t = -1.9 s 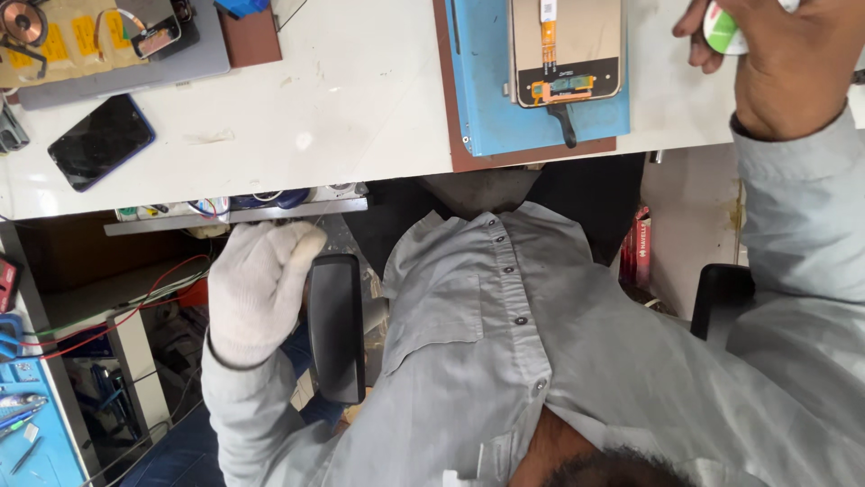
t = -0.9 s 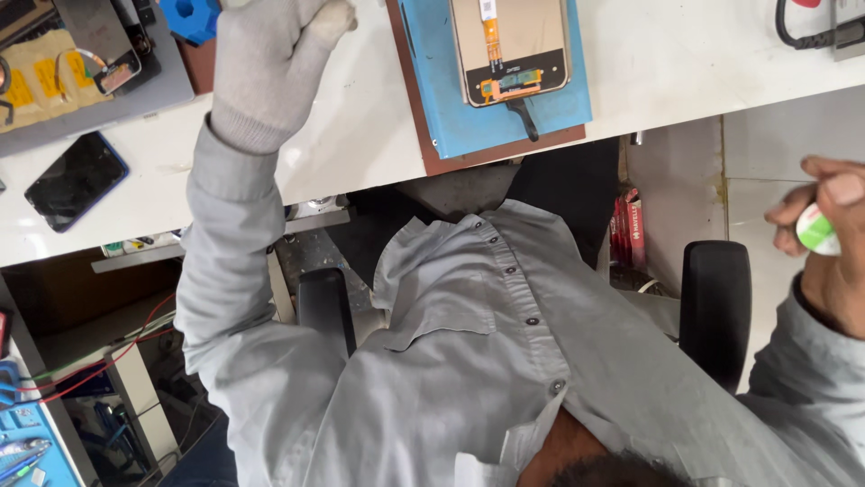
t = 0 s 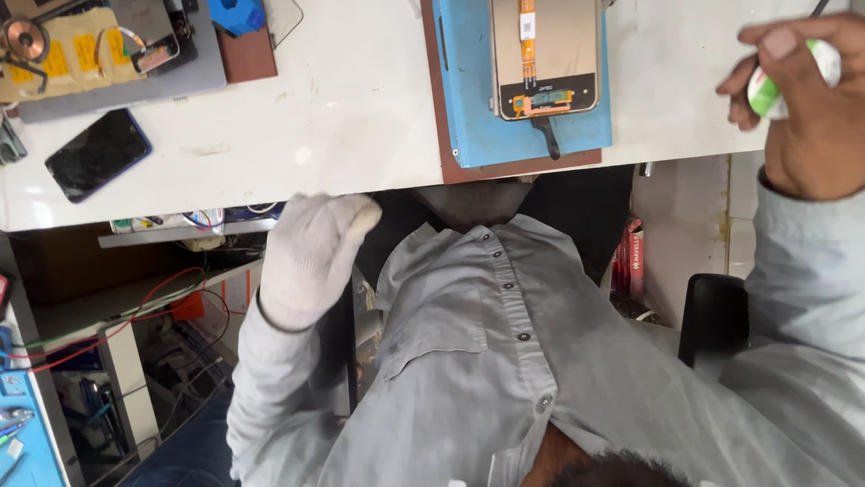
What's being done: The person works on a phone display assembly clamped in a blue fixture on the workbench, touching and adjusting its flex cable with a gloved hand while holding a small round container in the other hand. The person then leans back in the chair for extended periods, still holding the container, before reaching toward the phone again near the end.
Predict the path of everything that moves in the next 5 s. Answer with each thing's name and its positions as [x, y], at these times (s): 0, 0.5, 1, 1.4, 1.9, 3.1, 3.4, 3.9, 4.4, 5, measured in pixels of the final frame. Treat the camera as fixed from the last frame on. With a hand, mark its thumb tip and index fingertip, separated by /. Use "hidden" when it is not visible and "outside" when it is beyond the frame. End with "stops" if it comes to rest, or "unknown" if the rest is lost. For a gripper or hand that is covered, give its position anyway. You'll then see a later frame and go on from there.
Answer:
small round green and white wire spool: [781, 85] [729, 50] [804, 220] [819, 287] [800, 168] [802, 240] [832, 312] [805, 225] [734, 85] [788, 176]
left hand: [371, 216]/[369, 212] [322, 247]/[320, 248] [368, 83]/[364, 89] [434, 48]/[424, 53] [394, 142]/[385, 146] [389, 110]/[381, 118] [439, 58]/[433, 56] [406, 124]/[404, 118] [321, 222]/[323, 220] [336, 152]/[340, 154]
right hand: [779, 39]/[764, 55] [715, 20]/[702, 31] [808, 189]/[789, 190] [840, 264]/[816, 259] [803, 138]/[788, 144] [813, 209]/[801, 202] [835, 266]/[814, 253] [801, 191]/[781, 186] [721, 44]/[701, 45] [783, 139]/[765, 139]

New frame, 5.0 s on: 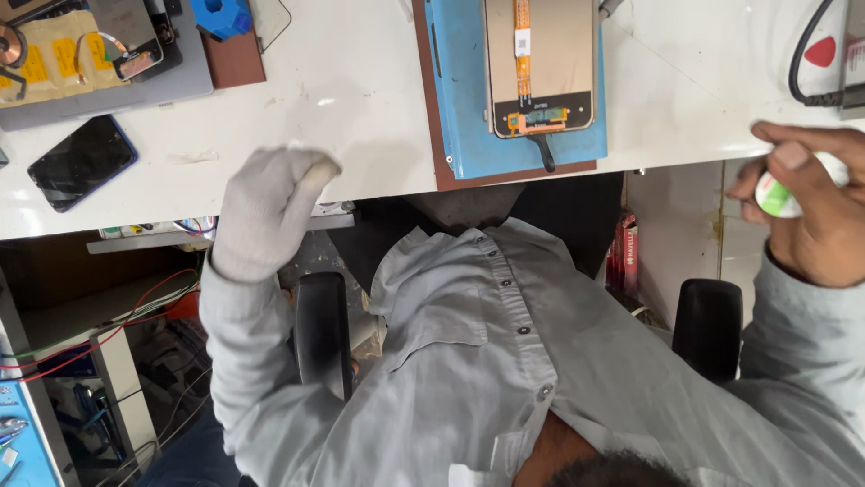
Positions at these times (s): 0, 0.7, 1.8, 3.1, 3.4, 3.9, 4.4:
small round green and white wire spool: [789, 188] [832, 212] [744, 155] [776, 161] [699, 115] [730, 159] hidden
left hand: [324, 169]/[328, 169] [418, 114]/[412, 109] [321, 203]/[327, 207] [355, 220]/[357, 220] [317, 294]/[319, 290] [302, 220]/[311, 218] [416, 94]/[418, 91]
right hand: [784, 151]/[765, 149] [840, 153]/[817, 154] [734, 118]/[722, 118] [775, 119]/[754, 119] [703, 85]/[690, 100] [720, 125]/[711, 125] [797, 260]/[792, 239]

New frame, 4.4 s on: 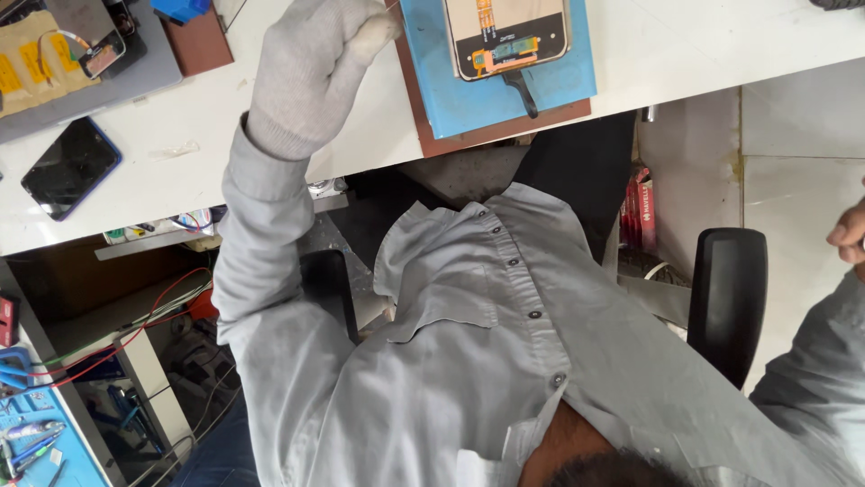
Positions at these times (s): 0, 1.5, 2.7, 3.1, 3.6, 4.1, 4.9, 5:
small round green and white wire spool: hidden [745, 66] [864, 149] [756, 34] [733, 57] [847, 204] outside outside
left hand: [374, 31]/[378, 29] [291, 220]/[299, 221] [378, 136]/[376, 135] [326, 284]/[326, 276] [279, 254]/[284, 254] [331, 99]/[340, 102] [377, 111]/[378, 102] [358, 138]/[360, 126]
right hand: [833, 182]/[826, 159] [723, 28]/[704, 27] [842, 84]/[825, 87] outside/[714, 34] [715, 28]/[706, 36] [826, 159]/[807, 138] outside [864, 70]/[834, 80]

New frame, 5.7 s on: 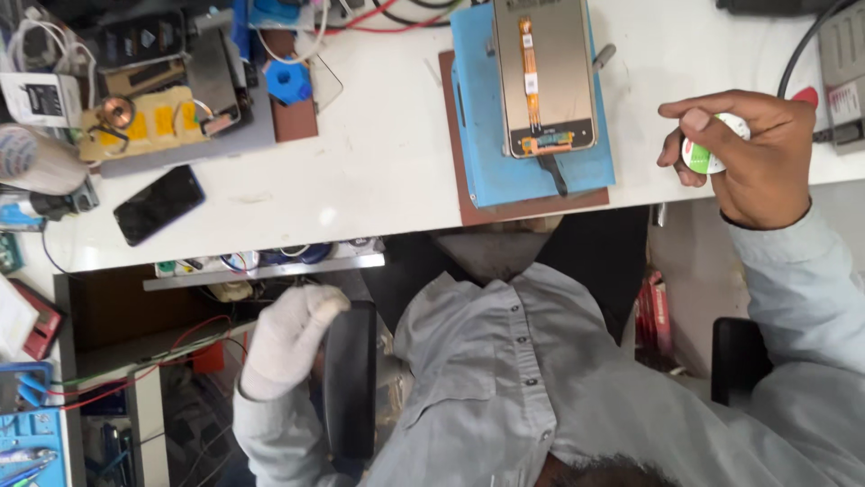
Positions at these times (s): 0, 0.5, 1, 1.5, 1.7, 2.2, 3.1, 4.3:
small round green and white wire spool: [711, 146] [786, 232] outside outside [819, 218] [708, 167] outside [734, 170]
left hand: [335, 304]/[340, 300] [354, 224]/[361, 223] [472, 138]/[470, 138] [431, 195]/[427, 193] [388, 249]/[387, 245] [321, 324]/[324, 321] [440, 152]/[436, 148] [345, 352]/[344, 341]
right hand: [687, 118]/[670, 123] [771, 197]/[749, 196] [857, 365]/[845, 282] [846, 227]/[833, 213] [801, 168]/[781, 177] [683, 131]/[667, 137] [835, 312]/[819, 279] [712, 140]/[702, 151]

